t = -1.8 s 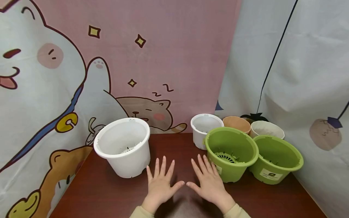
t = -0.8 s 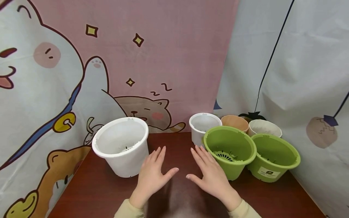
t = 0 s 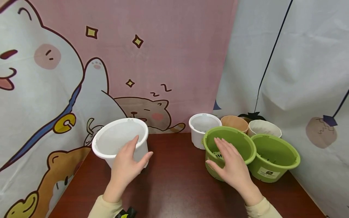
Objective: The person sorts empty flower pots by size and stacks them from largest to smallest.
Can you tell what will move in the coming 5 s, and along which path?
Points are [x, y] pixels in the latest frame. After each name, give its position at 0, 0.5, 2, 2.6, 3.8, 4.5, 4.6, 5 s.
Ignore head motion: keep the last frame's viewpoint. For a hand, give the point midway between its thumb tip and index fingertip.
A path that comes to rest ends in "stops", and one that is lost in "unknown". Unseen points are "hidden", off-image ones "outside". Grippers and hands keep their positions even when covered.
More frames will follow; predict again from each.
large white flower pot: [122, 147] [122, 147] [122, 147] [122, 147] [127, 148] [149, 148] [152, 149] [163, 152]
left hand: [149, 145] [131, 142] [98, 140] [101, 145] [103, 147] [126, 140] [129, 139] [141, 140]
right hand: [215, 151] [227, 148] [246, 142] [248, 141] [249, 136] stops

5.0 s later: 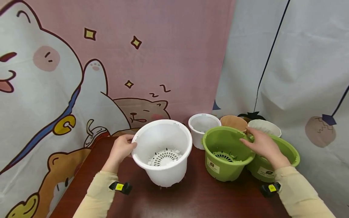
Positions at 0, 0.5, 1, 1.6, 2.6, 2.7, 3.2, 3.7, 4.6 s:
large white flower pot: [162, 153] [170, 155] [173, 158] stops
larger green flower pot: [228, 153] [228, 153] [228, 153] [228, 153] [229, 154] [229, 153] [229, 154] [229, 155] [236, 149]
left hand: [141, 141] [148, 142] [151, 144] stops
right hand: [247, 134] [247, 133] [247, 133] [245, 132] [243, 134] [243, 134] [244, 136] [247, 137] [257, 134]

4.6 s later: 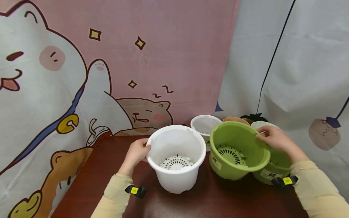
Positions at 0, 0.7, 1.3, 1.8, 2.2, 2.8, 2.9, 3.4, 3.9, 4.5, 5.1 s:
larger green flower pot: [238, 150] [245, 137] [246, 126] [243, 119] [237, 116] [226, 113] [224, 113] [215, 115] [203, 118] [192, 127] [185, 137]
right hand: [260, 135] [271, 125] [275, 115] [272, 108] [265, 103] [253, 99] [251, 99] [240, 100] [228, 102] [215, 110] [207, 118]

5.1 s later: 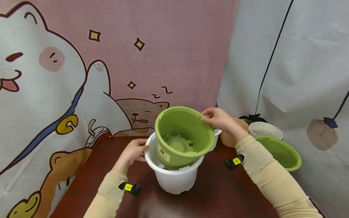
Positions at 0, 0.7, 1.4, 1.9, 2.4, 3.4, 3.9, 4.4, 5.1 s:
larger green flower pot: [184, 137] [179, 142] [176, 145] [175, 147] [175, 147] stops
right hand: [205, 119] [200, 125] [196, 129] [195, 130] [195, 130] [199, 129] [212, 130] [222, 134] [241, 138]

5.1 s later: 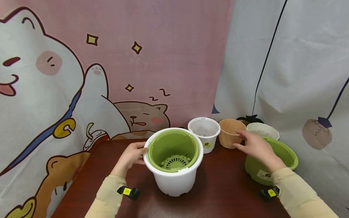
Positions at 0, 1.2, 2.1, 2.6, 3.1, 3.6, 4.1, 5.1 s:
smaller green flower pot: [271, 160] [271, 160] [271, 160] [271, 161] [271, 161] [265, 157] [259, 149] [248, 132]
right hand: [239, 139] [256, 155] [259, 159] [260, 159] [262, 158] [260, 154] [258, 148] [249, 135]

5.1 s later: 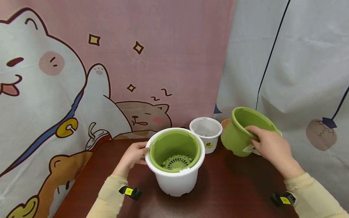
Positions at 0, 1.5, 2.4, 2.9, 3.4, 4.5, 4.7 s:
smaller green flower pot: [250, 133] [230, 119] [214, 117] [205, 118] [194, 122] [181, 134] [179, 136]
right hand: [251, 135] [236, 126] [224, 124] [218, 125] [207, 128] [194, 140] [192, 143]

